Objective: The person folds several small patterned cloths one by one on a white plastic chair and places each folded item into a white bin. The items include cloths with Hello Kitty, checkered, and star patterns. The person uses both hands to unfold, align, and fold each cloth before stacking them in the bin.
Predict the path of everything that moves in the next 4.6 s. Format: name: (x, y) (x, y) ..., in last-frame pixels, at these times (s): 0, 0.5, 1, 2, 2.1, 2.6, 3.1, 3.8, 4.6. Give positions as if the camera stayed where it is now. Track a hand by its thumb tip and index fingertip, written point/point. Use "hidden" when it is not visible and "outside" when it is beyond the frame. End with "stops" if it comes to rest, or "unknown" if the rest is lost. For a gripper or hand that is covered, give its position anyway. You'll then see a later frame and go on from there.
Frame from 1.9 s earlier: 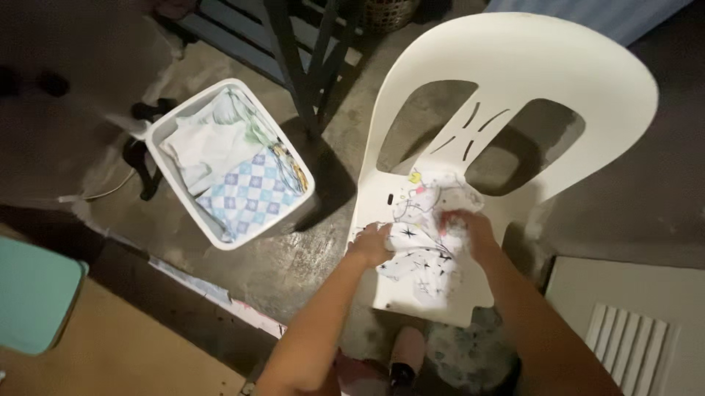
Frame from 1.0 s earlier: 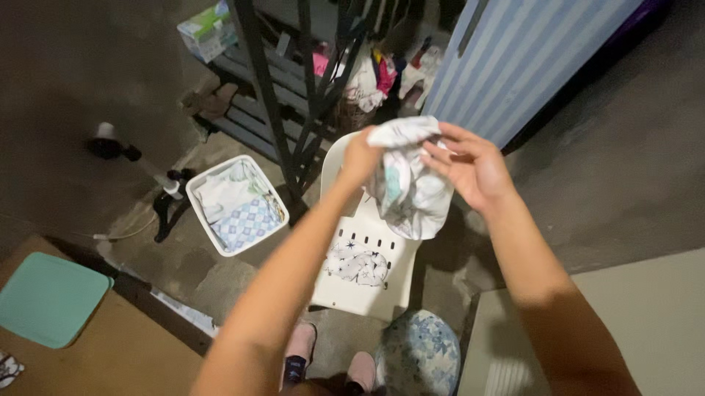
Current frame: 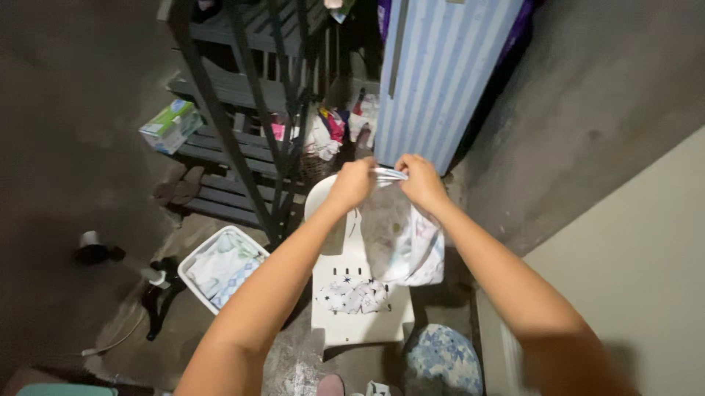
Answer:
white Hello Kitty cloth: (401, 229) (382, 223) (389, 204) (370, 250) (383, 234) (406, 128) (390, 222) (397, 176) (394, 201)
left hand: (372, 173)/(376, 165) (348, 172)/(340, 153) (361, 227)/(383, 228) (345, 140)/(358, 138) (348, 160)/(355, 147) (311, 93)/(304, 95) (319, 199)/(318, 199) (294, 139)/(298, 131) (292, 165)/(295, 150)
right hand: (408, 181)/(402, 171) (431, 207)/(416, 209) (407, 157)/(381, 163) (433, 251)/(442, 260) (447, 242)/(461, 241) (505, 132)/(518, 119) (473, 196)/(472, 192) (490, 147)/(494, 138) (491, 156)/(490, 155)

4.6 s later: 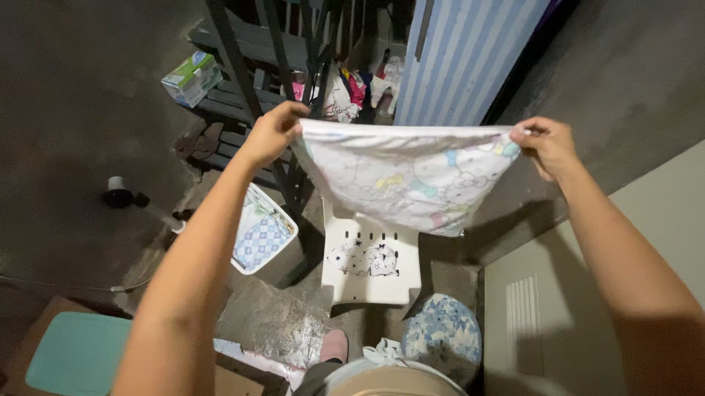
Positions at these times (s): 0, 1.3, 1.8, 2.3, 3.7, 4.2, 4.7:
white Hello Kitty cloth: (405, 176) (418, 187) (411, 158) (397, 192) (361, 140) (320, 106) (320, 104)
left hand: (301, 130)/(306, 114) (403, 121)/(404, 122) (377, 122)/(368, 115) (414, 122)/(408, 88) (299, 17)/(287, 20) unknown
right hand: (513, 135)/(512, 134) (431, 102)/(424, 103) (478, 110)/(475, 104) (414, 110)/(413, 102) (461, 160)/(466, 143) (356, 193)/(369, 164) (390, 162)/(389, 163)

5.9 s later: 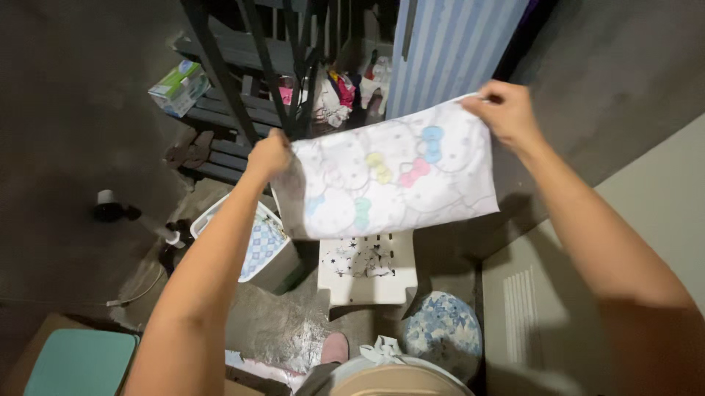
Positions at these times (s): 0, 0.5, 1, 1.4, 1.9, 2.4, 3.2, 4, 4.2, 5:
white Hello Kitty cloth: (391, 174) (426, 178) (389, 164) (407, 177) (405, 160) (383, 143) (383, 169) (388, 173) (390, 165) (368, 201)
left hand: (298, 148)/(290, 135) (416, 118)/(417, 113) (371, 96)/(367, 82) (360, 130)/(356, 124) (357, 112)/(349, 111) (340, 74)/(356, 54) (343, 116)/(378, 120) (344, 136)/(330, 123) (357, 173)/(348, 135) (339, 215)/(341, 203)
right hand: (462, 106)/(469, 108) (420, 125)/(421, 118) (446, 151)/(450, 150) (459, 123)/(470, 122) (465, 119)/(472, 114) (469, 77)/(466, 76) (435, 142)/(419, 141) (437, 133)/(437, 116) (430, 163)/(423, 127) (405, 207)/(401, 196)

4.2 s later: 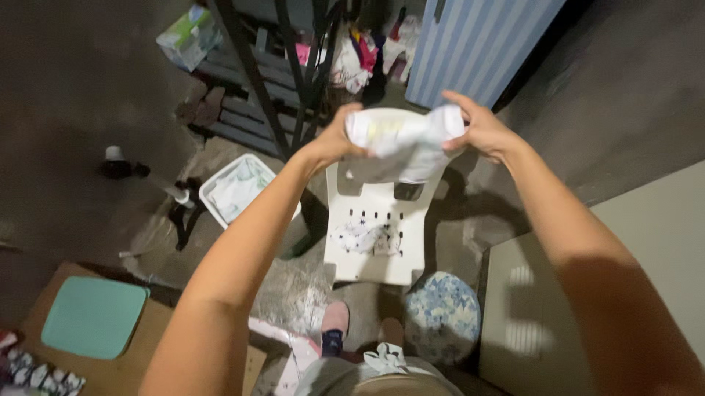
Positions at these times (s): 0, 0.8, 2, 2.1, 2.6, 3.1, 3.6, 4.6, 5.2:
white Hello Kitty cloth: (402, 143) (376, 177) (358, 228) (354, 233) (300, 215) (249, 202) (261, 212) stops
white cloth with black stars: (365, 239) (365, 239) (365, 239) (365, 239) (365, 239) (365, 239) (365, 239) (403, 159) (369, 128)
left hand: (365, 148)/(359, 105) (344, 190)/(347, 178) (345, 241)/(329, 240) (346, 247)/(335, 250) (292, 240)/(287, 241) (268, 231)/(257, 219) (319, 239)/(316, 221) (397, 144)/(392, 129) (379, 53)/(389, 58)
right hand: (447, 142)/(443, 101) (414, 186)/(411, 174) (386, 227)/(394, 229) (386, 232)/(388, 232) (338, 208)/(349, 199) (271, 226)/(271, 213) (375, 243)/(371, 227) (408, 136)/(400, 121) (410, 96)/(392, 96)

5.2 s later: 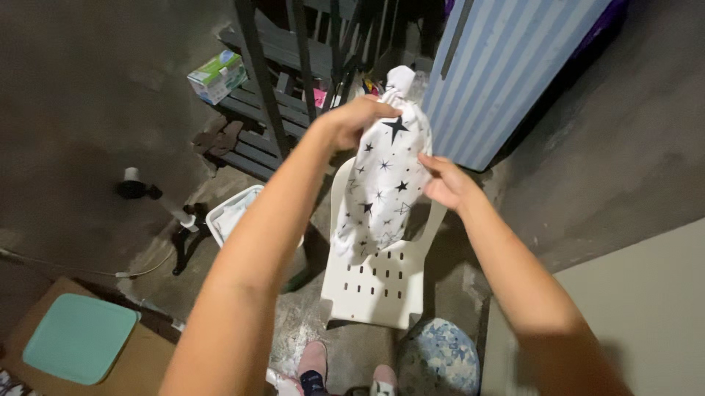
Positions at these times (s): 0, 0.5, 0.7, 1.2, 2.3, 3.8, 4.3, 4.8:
white cloth with black stars: (384, 176) (405, 185) (380, 168) (378, 155) (396, 139) (373, 199) (381, 171) (380, 218)
left hand: (400, 111)/(408, 115) (376, 139)/(386, 135) (367, 131)/(364, 120) (388, 90)/(389, 68) (357, 134)/(384, 123) (398, 166)/(411, 165) (345, 129)/(375, 129) (338, 191)/(365, 182)
right hand: (425, 149)/(407, 147) (437, 127)/(430, 128) (432, 143)/(431, 132) (402, 137)/(403, 134) (422, 113)/(401, 118) (404, 139)/(400, 150) (434, 152)/(406, 156) (422, 200)/(405, 191)

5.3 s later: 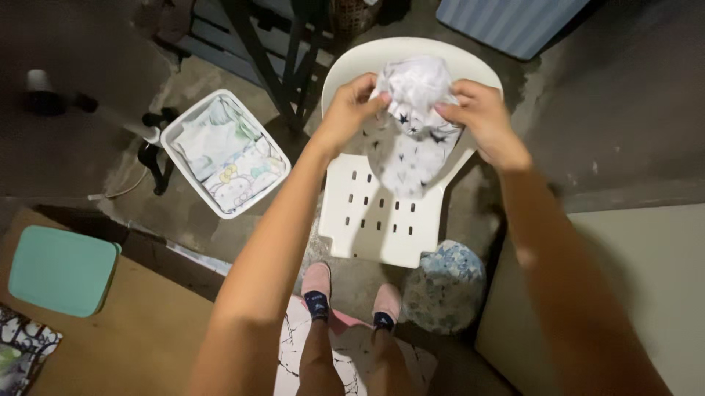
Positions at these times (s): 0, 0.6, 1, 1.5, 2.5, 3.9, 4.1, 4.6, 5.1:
white cloth with black stars: (412, 123) (373, 196) (372, 192) (370, 194) (378, 177) (217, 141) (200, 138) stops
left hand: (390, 105)/(394, 99) (369, 246)/(369, 242) (371, 228)/(350, 203) (363, 240)/(363, 217) (365, 182)/(346, 172) (216, 173)/(194, 139) (199, 160)/(175, 141) (229, 166)/(211, 150) (242, 169)/(227, 155)
right hand: (439, 116)/(435, 100) (402, 243)/(401, 242) (394, 216)/(399, 198) (391, 239)/(390, 213) (390, 178)/(404, 169) (243, 149)/(220, 123) (229, 143)/(211, 116) (237, 170)/(225, 149) (247, 177)/(232, 154)

